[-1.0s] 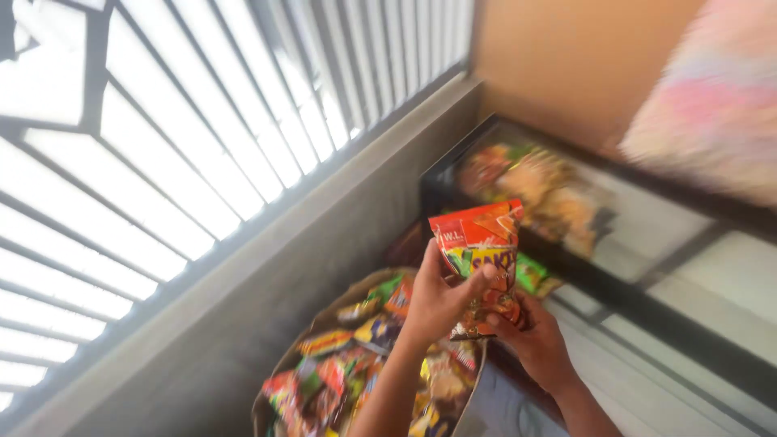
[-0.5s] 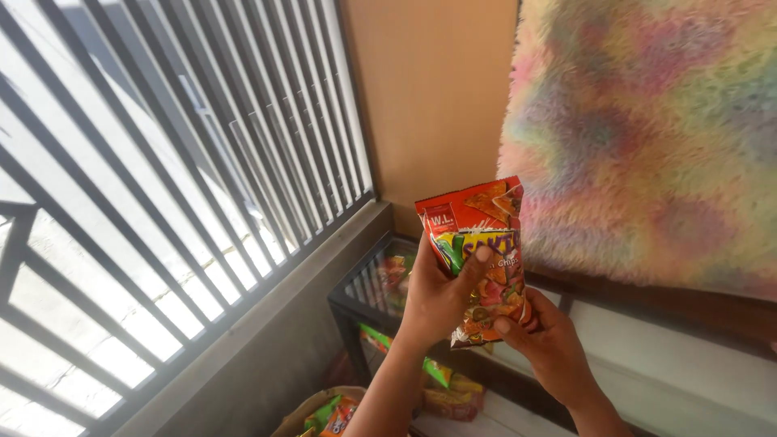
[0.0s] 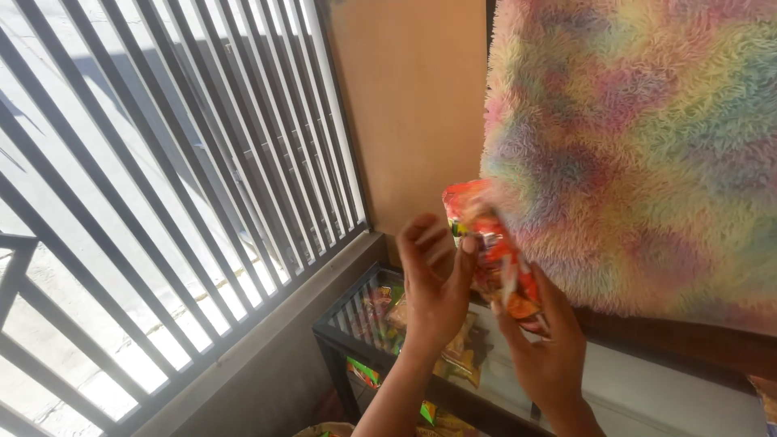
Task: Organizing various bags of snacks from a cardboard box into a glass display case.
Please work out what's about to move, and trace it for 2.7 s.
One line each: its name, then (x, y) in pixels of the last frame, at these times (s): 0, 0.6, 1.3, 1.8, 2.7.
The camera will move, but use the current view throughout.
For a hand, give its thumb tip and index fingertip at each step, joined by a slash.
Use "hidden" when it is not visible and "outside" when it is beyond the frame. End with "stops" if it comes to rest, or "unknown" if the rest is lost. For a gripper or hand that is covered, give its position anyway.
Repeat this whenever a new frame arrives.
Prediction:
red-orange corn chips bag: (495, 257) (463, 266) (457, 272) (457, 281) outside
left hand: (468, 240)/(432, 217) (430, 227)/(444, 217) (442, 250)/(441, 229) (434, 257)/(427, 237) outside/(347, 431)
right hand: (499, 305)/(532, 260) (499, 322)/(493, 294) (489, 331)/(517, 280) (492, 341)/(508, 297) outside

